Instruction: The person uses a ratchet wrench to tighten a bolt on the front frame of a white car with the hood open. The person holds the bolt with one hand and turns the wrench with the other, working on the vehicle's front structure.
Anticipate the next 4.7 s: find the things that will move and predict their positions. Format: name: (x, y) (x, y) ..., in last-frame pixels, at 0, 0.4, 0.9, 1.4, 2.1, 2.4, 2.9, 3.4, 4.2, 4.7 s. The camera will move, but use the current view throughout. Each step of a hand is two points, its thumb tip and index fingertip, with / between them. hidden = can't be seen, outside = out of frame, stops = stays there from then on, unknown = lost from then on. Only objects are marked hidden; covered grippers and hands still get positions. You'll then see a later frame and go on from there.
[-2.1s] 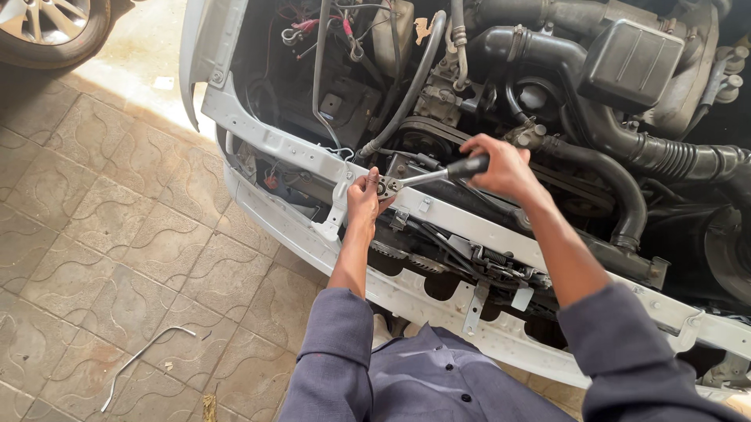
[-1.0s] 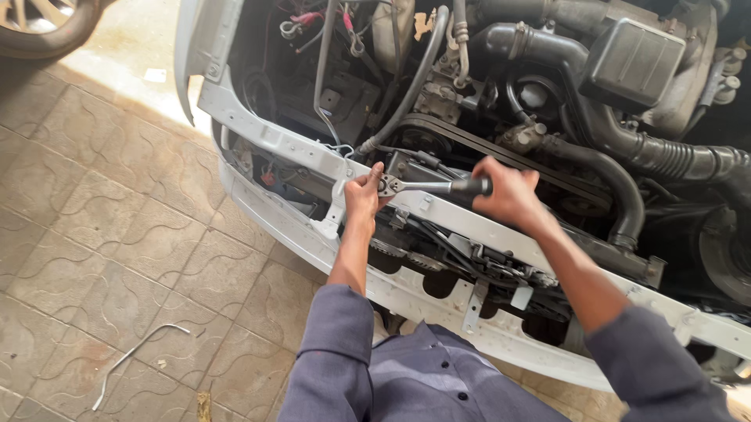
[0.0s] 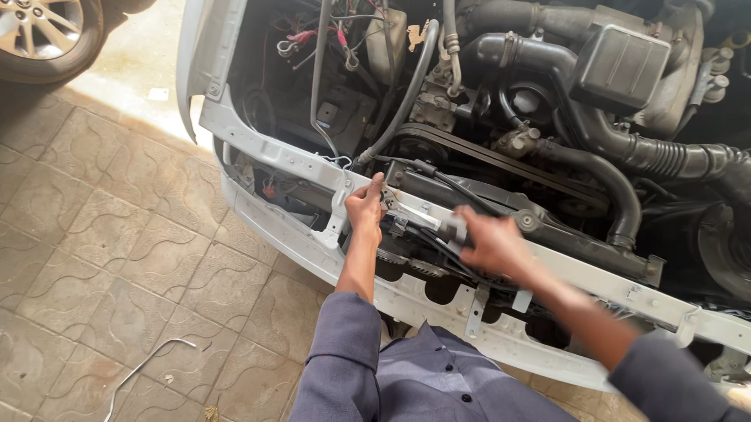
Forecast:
ratchet wrench with black handle: (426, 220) (435, 185) (394, 243) (431, 187) (397, 242) (429, 212) (434, 204) (403, 247) (436, 196) (406, 245)
right hand: (463, 253)/(457, 215) (480, 193)/(466, 160) (399, 298)/(416, 272) (474, 197)/(467, 168) (410, 297)/(420, 263) (467, 239)/(463, 213) (470, 230)/(461, 199) (413, 295)/(419, 252) (463, 212)/(465, 160) (417, 288)/(418, 241)

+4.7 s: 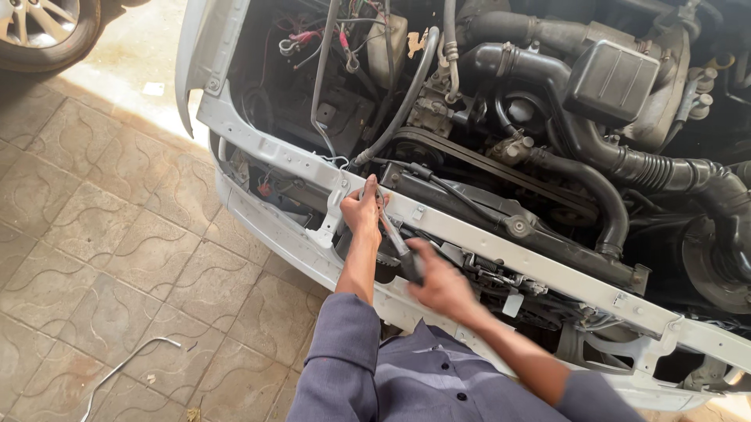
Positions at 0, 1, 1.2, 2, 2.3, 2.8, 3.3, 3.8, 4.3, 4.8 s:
ratchet wrench with black handle: (399, 243) (398, 239) (400, 240) (425, 204) (393, 239) (430, 186) (416, 225) (423, 219) (426, 192) (425, 193)
left hand: (373, 175)/(378, 187) (383, 175)/(382, 190) (381, 176)/(381, 190) (383, 178)/(381, 186) (386, 180)/(383, 185) (388, 175)/(385, 184) (388, 179)/(383, 186) (386, 177)/(382, 187) (393, 190)/(373, 177) (392, 198)/(376, 177)
right hand: (409, 285)/(411, 239) (412, 288)/(426, 267) (413, 285)/(426, 264) (465, 229)/(458, 205) (401, 290)/(416, 262) (475, 199)/(470, 170) (440, 258)/(447, 232) (454, 249)/(458, 211) (472, 206)/(471, 162) (471, 208)/(470, 161)

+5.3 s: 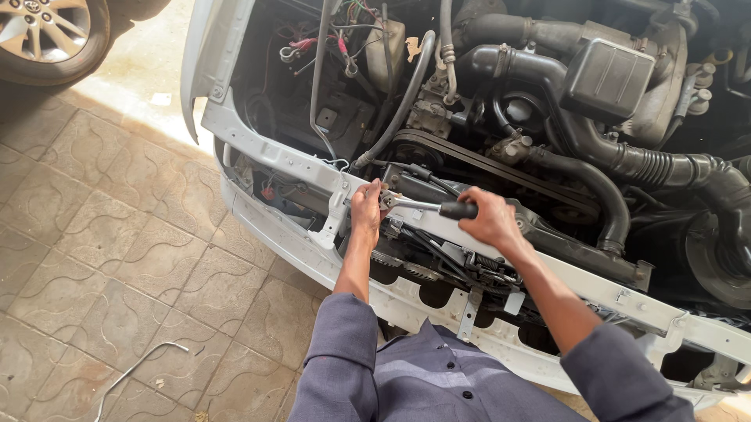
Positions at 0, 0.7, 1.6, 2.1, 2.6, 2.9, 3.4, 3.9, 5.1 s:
ratchet wrench with black handle: (425, 206) (399, 239) (426, 201) (397, 241) (426, 189) (425, 183) (406, 234) (417, 221) (406, 240)
left hand: (381, 180)/(384, 183) (381, 183)/(383, 185) (375, 176)/(383, 188) (380, 179)/(379, 186) (372, 172)/(380, 187) (376, 175)/(380, 182) (384, 182)/(383, 186) (387, 181)/(383, 186) (348, 179)/(382, 185)
right hand: (464, 223)/(462, 197) (419, 285)/(427, 255) (466, 220)/(465, 201) (415, 289)/(425, 262) (473, 200)/(471, 175) (468, 186)/(462, 162) (425, 281)/(424, 236) (458, 253)/(453, 203) (425, 288)/(437, 259)

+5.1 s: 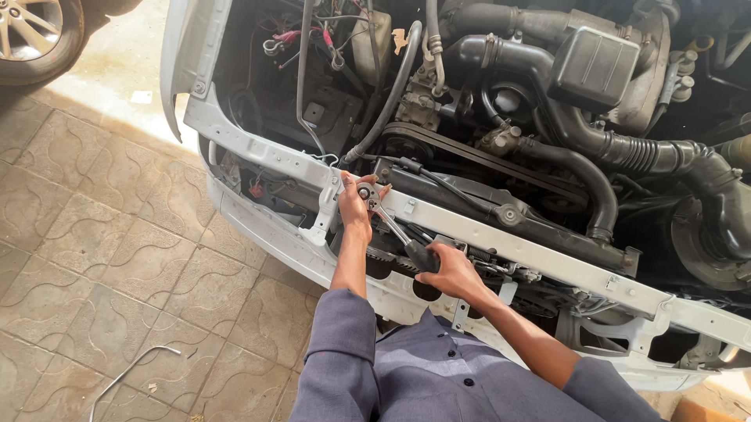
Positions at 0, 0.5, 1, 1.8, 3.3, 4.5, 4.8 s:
ratchet wrench with black handle: (399, 232) (416, 178) (403, 222) (415, 175) (419, 197) (419, 188) (399, 233)
right hand: (420, 279)/(430, 250) (459, 185)/(453, 152) (430, 267)/(437, 235) (459, 175)/(454, 148) (467, 213)/(457, 182) (461, 205)/(454, 169) (420, 283)/(425, 249)

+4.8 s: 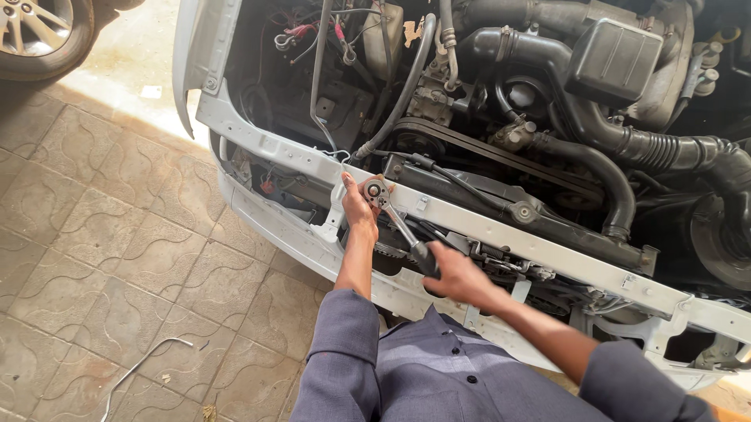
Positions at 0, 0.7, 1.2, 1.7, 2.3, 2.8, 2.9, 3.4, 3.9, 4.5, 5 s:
ratchet wrench with black handle: (406, 232) (429, 167) (413, 225) (424, 208) (428, 201) (412, 222) (424, 213) (430, 189) (404, 232) (433, 181) (399, 237)
right hand: (426, 283)/(431, 248) (473, 169)/(467, 114) (438, 274)/(438, 229) (466, 244)/(460, 201) (468, 228)/(462, 187) (446, 269)/(444, 230) (461, 247)/(455, 202) (472, 207)/(461, 165) (428, 281)/(426, 243) (481, 191)/(471, 151) (422, 287)/(422, 251)

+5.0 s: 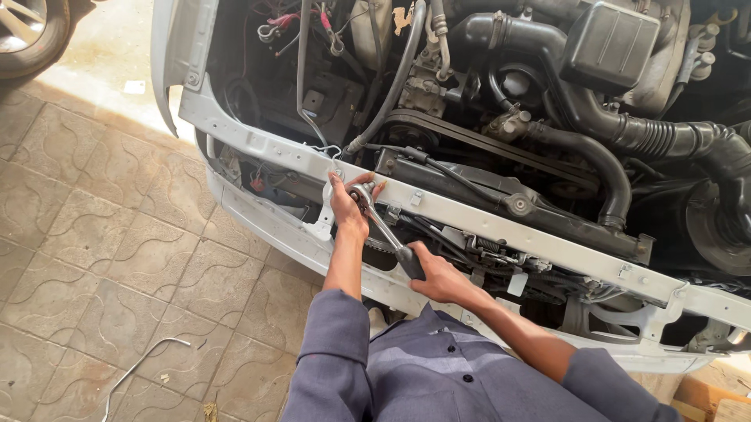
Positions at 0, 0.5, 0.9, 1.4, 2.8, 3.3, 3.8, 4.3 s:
ratchet wrench with black handle: (388, 233) (396, 227) (468, 217) (487, 231) (404, 200) (405, 198) (406, 200) (385, 236)
left hand: (326, 176)/(368, 176) (330, 168)/(374, 171) (371, 180)/(360, 183) (374, 179)/(366, 181) (322, 177)/(341, 179) (336, 161)/(360, 169) (357, 163)/(373, 171) (363, 160)/(379, 172)
right hand: (413, 284)/(412, 247) (409, 266)/(416, 253) (458, 266)/(466, 264) (479, 281)/(486, 279) (427, 240)/(432, 237) (434, 233)/(436, 226) (428, 235)/(433, 219) (381, 278)/(388, 266)

